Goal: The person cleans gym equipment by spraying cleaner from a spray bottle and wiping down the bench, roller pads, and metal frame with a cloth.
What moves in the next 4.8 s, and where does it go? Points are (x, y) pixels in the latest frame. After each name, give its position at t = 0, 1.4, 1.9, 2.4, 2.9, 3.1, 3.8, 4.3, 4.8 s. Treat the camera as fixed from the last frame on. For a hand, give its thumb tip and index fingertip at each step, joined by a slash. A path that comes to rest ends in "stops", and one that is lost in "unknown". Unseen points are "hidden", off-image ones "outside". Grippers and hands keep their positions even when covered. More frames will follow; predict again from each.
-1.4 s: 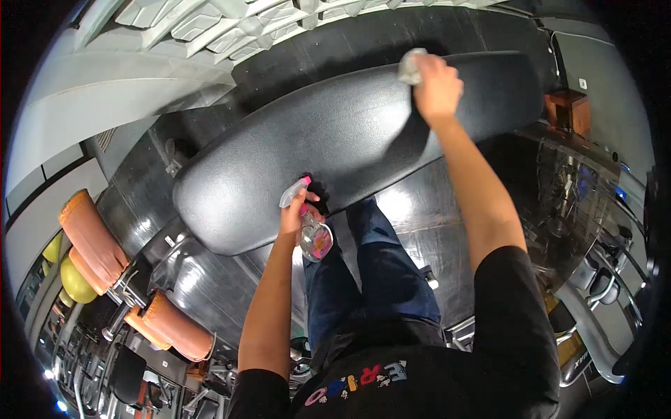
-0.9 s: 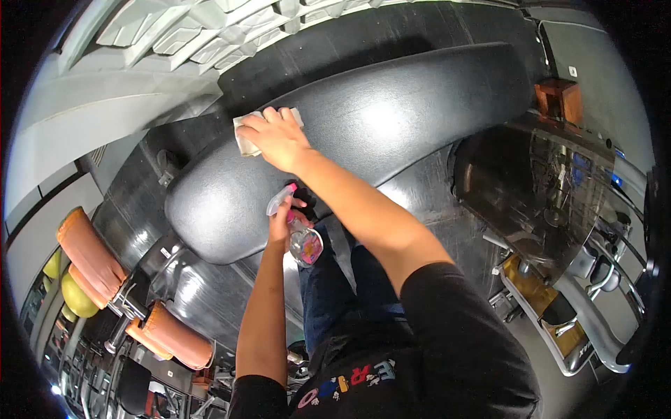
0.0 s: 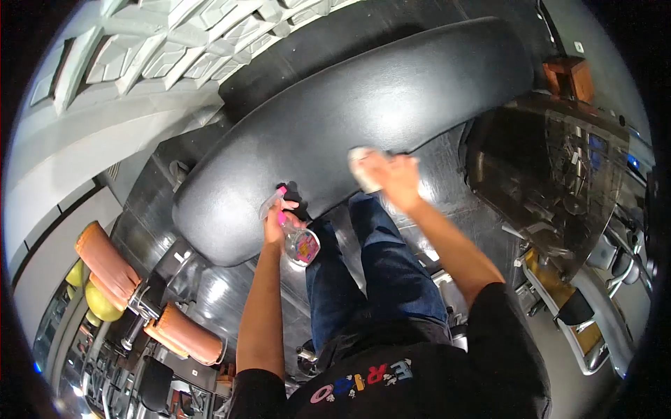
clear spray bottle with pink nozzle: (294, 233) (260, 243) (285, 260) (282, 258) (266, 254) (267, 258) (257, 260) stops
beige cleaning cloth: (369, 169) (351, 153) (351, 154) (351, 155) (349, 157) (349, 156) (346, 196) (321, 187) (298, 190)
left hand: (274, 198)/(293, 205) (270, 224)/(267, 237) (298, 246)/(291, 254) (293, 240)/(289, 251) (255, 230)/(266, 234) (251, 237)/(266, 242) (237, 236)/(258, 239) (238, 233)/(259, 239) (239, 233)/(257, 233)
right hand: (386, 176)/(366, 160) (356, 159)/(348, 141) (357, 162)/(348, 142) (355, 160)/(348, 144) (350, 157)/(347, 142) (349, 156)/(347, 143) (351, 203)/(340, 184) (333, 197)/(323, 179) (316, 202)/(300, 183)

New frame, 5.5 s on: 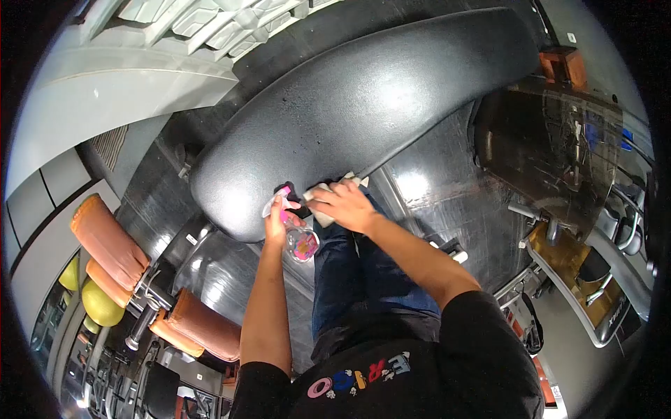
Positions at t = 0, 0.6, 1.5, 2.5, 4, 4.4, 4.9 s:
clear spray bottle with pink nozzle: (294, 229) (297, 229) (292, 230) (293, 229) (294, 229) (295, 228) (271, 219)
beige cleaning cloth: (331, 200) (326, 188) (388, 77) (365, 74) (405, 77) (330, 156) (329, 157)
left hand: (276, 197)/(290, 196) (272, 195)/(295, 203) (278, 196)/(289, 190) (277, 196)/(287, 190) (275, 196)/(292, 199) (278, 197)/(290, 191) (248, 194)/(260, 185)
right hand: (330, 204)/(316, 201) (318, 196)/(308, 191) (388, 87)/(379, 71) (364, 83)/(357, 69) (395, 94)/(394, 64) (326, 175)/(303, 157) (326, 170)/(305, 155)

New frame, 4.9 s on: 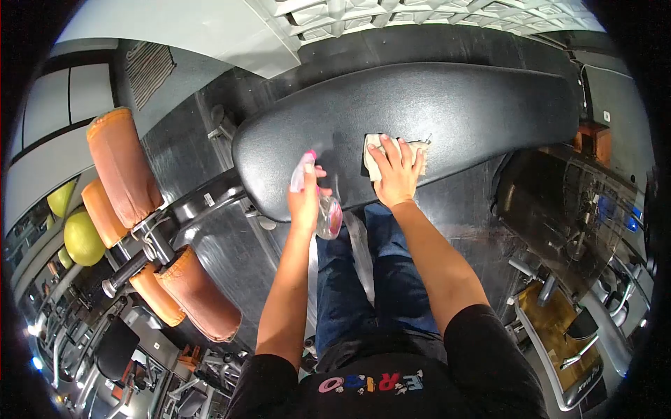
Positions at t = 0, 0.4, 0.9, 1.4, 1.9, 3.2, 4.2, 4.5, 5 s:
clear spray bottle with pink nozzle: (320, 199) (303, 189) (303, 221) (316, 254) (287, 223) (284, 224) (280, 227) (304, 262) (289, 290)
beige cleaning cloth: (392, 157) (393, 157) (393, 157) (393, 157) (393, 156) (417, 121) (271, 112) (260, 186) (244, 145)
left hand: (308, 164)/(317, 162) (304, 153)/(303, 153) (310, 197)/(309, 202) (319, 229)/(323, 236) (257, 192)/(281, 197) (261, 189)/(281, 190) (268, 195)/(281, 186) (302, 252)/(306, 247) (287, 283)/(296, 278)
right hand: (384, 169)/(372, 148) (382, 169)/(372, 148) (383, 173)/(372, 148) (382, 171)/(372, 147) (382, 172)/(371, 146) (416, 133)/(401, 115) (271, 120)/(259, 110) (265, 207)/(253, 209) (250, 156)/(239, 146)

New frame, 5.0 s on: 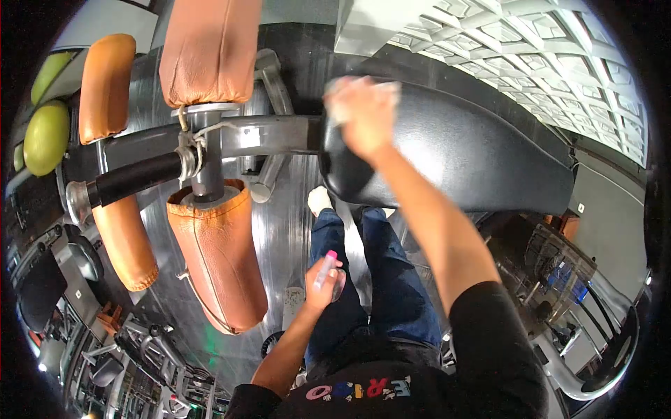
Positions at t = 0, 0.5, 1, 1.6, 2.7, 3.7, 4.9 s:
clear spray bottle with pink nozzle: (331, 278) (354, 286) (387, 276) (421, 270) (338, 283) (299, 226) (312, 204)
beige cleaning cloth: (360, 100) (403, 201) (434, 170) (531, 194) (403, 104) (358, 105) (356, 105)
left hand: (336, 269)/(339, 265) (354, 274)/(356, 271) (389, 262)/(383, 260) (431, 263)/(415, 261) (351, 281)/(345, 276) (289, 200)/(296, 205) (313, 182)/(317, 193)
right hand: (359, 114)/(352, 97) (402, 214)/(394, 211) (430, 182)/(434, 160) (524, 202)/(534, 186) (382, 113)/(388, 84) (342, 123)/(331, 95) (342, 125)/(330, 97)

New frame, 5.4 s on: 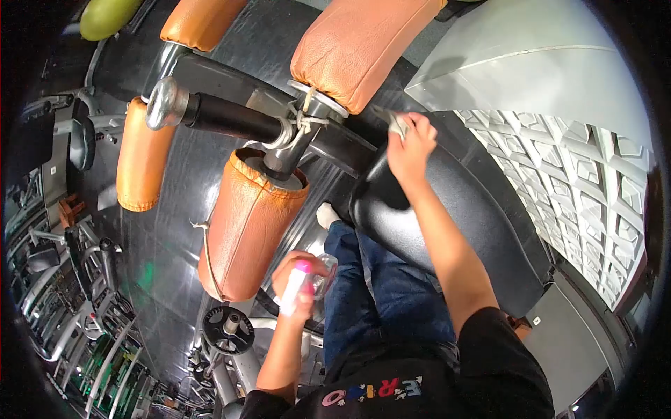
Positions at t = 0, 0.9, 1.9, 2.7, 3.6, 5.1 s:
clear spray bottle with pink nozzle: (309, 280) (251, 297) (256, 281) (258, 279) (266, 278) (249, 366)
beige cleaning cloth: (397, 125) (373, 131) (335, 149) (381, 119) hidden (370, 305)
left hand: (305, 296)/(317, 268) (203, 298)/(238, 269) (216, 286)/(251, 261) (214, 274)/(247, 256) (209, 265)/(246, 253) (221, 349)/(231, 329)
right hand: (394, 130)/(395, 115) (351, 109)/(349, 101) (341, 149)/(339, 145) (376, 123)/(367, 113) (285, 135)/(284, 121) (372, 305)/(369, 291)

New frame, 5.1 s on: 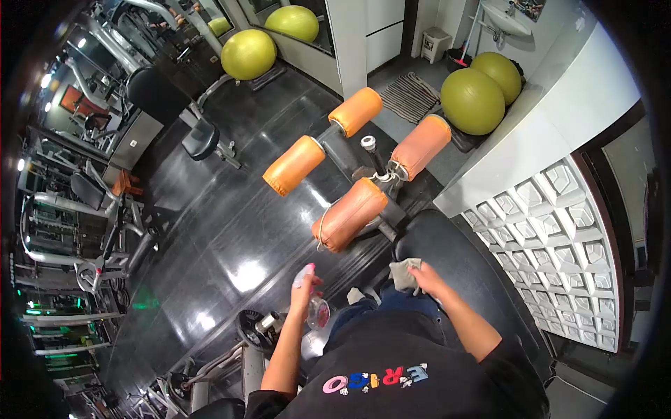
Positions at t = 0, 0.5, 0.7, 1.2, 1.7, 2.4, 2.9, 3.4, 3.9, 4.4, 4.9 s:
clear spray bottle with pink nozzle: (313, 300) (327, 292) (331, 275) (334, 267) (335, 280) (313, 264) (300, 254) (307, 246) (313, 246) (321, 251) (315, 269)
beige cleaning cloth: (405, 274) (395, 285) (403, 289) (405, 244) (381, 193) (351, 219) (320, 236) (342, 217) (371, 236) (385, 204) (386, 192)
left hand: (310, 269)/(315, 269) (330, 260)/(335, 259) (335, 244)/(338, 245) (331, 238)/(335, 245) (326, 255)/(326, 256) (310, 238)/(305, 236) (301, 231)/(300, 227) (317, 237)/(317, 240) (323, 244)/(322, 242) (329, 246)/(327, 240) (323, 248)/(323, 239)
right hand: (407, 269)/(404, 268) (400, 279)/(397, 278) (405, 283)/(404, 281) (410, 238)/(407, 236) (385, 183)/(381, 180) (351, 214)/(351, 212) (324, 241)/(321, 231) (350, 222)/(355, 209) (370, 230)/(370, 225) (381, 189)/(380, 189) (381, 175)/(381, 179)

